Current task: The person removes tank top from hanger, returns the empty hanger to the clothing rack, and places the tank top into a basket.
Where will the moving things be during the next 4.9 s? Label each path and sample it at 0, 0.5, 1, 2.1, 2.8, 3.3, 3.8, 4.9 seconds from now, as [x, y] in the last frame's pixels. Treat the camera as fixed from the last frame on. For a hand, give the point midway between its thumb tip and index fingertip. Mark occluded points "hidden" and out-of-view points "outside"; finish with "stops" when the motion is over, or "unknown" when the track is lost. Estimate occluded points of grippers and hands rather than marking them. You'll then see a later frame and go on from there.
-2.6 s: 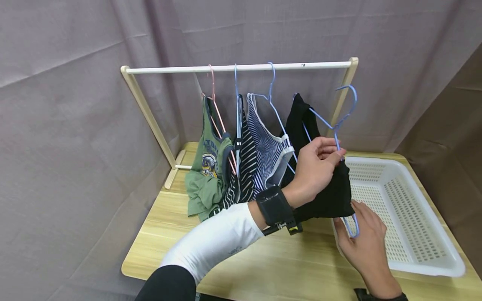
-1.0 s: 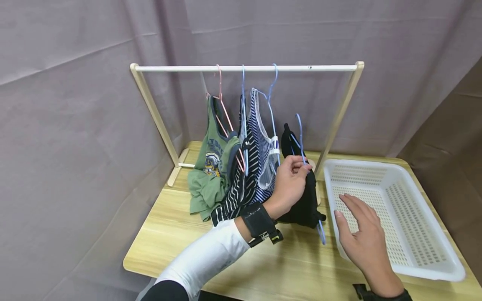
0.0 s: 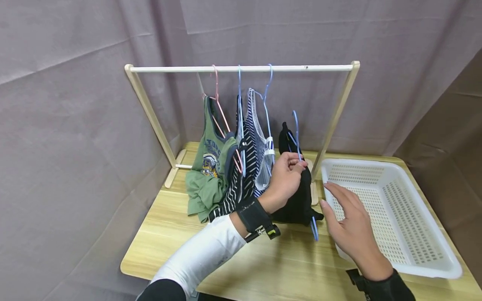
black tank top: [300, 199] [300, 200] [300, 200] [301, 201] [299, 204] [294, 205] [290, 205] [290, 200]
blue clothes hanger: [300, 169] [304, 169] [305, 169] [301, 158] [298, 163] [297, 166] [292, 169] [285, 178]
left hand: [310, 160] [314, 160] [315, 161] [313, 160] [307, 155] [306, 155] [302, 154] [297, 167]
right hand: [330, 193] [317, 184] [319, 186] [322, 210] [326, 229] [320, 233] [314, 228] [304, 215]

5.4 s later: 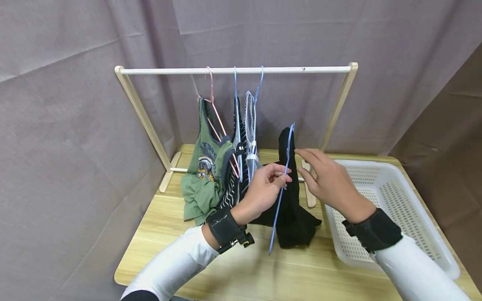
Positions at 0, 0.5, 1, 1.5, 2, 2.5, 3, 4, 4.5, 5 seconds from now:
black tank top: [291, 207] [290, 206] [290, 207] [290, 208] [292, 210] [293, 212] [292, 211] [290, 227] [285, 220] [281, 213]
blue clothes hanger: [283, 184] [283, 186] [283, 188] [279, 193] [279, 201] [279, 207] [280, 197] [284, 197] [290, 196] [299, 179]
left hand: [296, 173] [295, 176] [295, 179] [293, 184] [291, 188] [293, 192] [293, 189] [296, 188] [304, 185] [311, 169]
right hand: [304, 161] [294, 157] [295, 156] [299, 151] [304, 147] [308, 146] [305, 161] [288, 200] unknown

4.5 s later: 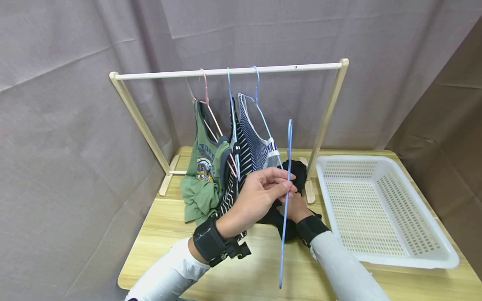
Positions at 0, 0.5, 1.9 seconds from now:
blue clothes hanger: [287, 192] [295, 176] [292, 131]
left hand: [300, 182] [306, 166] [301, 114]

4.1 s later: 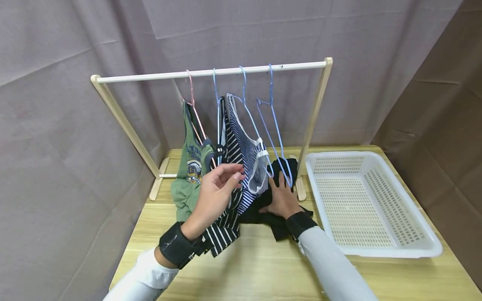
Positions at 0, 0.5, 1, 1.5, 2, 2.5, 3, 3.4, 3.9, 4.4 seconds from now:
black tank top: [271, 212] [273, 211] [272, 206] [272, 202] [276, 196] [283, 180] [327, 156] [358, 164] [361, 188] [352, 199]
left hand: [249, 171] [252, 201] [251, 207] [247, 207] [243, 205] [238, 205] stops
right hand: [272, 191] [271, 193] [279, 195] [279, 184] [287, 172] [305, 152] [371, 132] [417, 137] [393, 158] [366, 173]

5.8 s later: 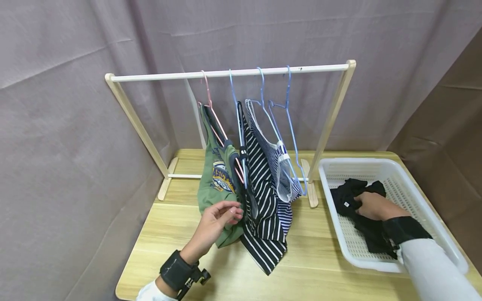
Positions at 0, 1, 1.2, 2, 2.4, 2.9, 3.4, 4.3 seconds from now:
black tank top: [366, 220] [379, 221] stops
left hand: [246, 207] [249, 206] [249, 206] [248, 206] [247, 207] [245, 204] [240, 190] [258, 133]
right hand: [363, 204] [333, 186] [322, 189] [301, 207] [300, 212] stops

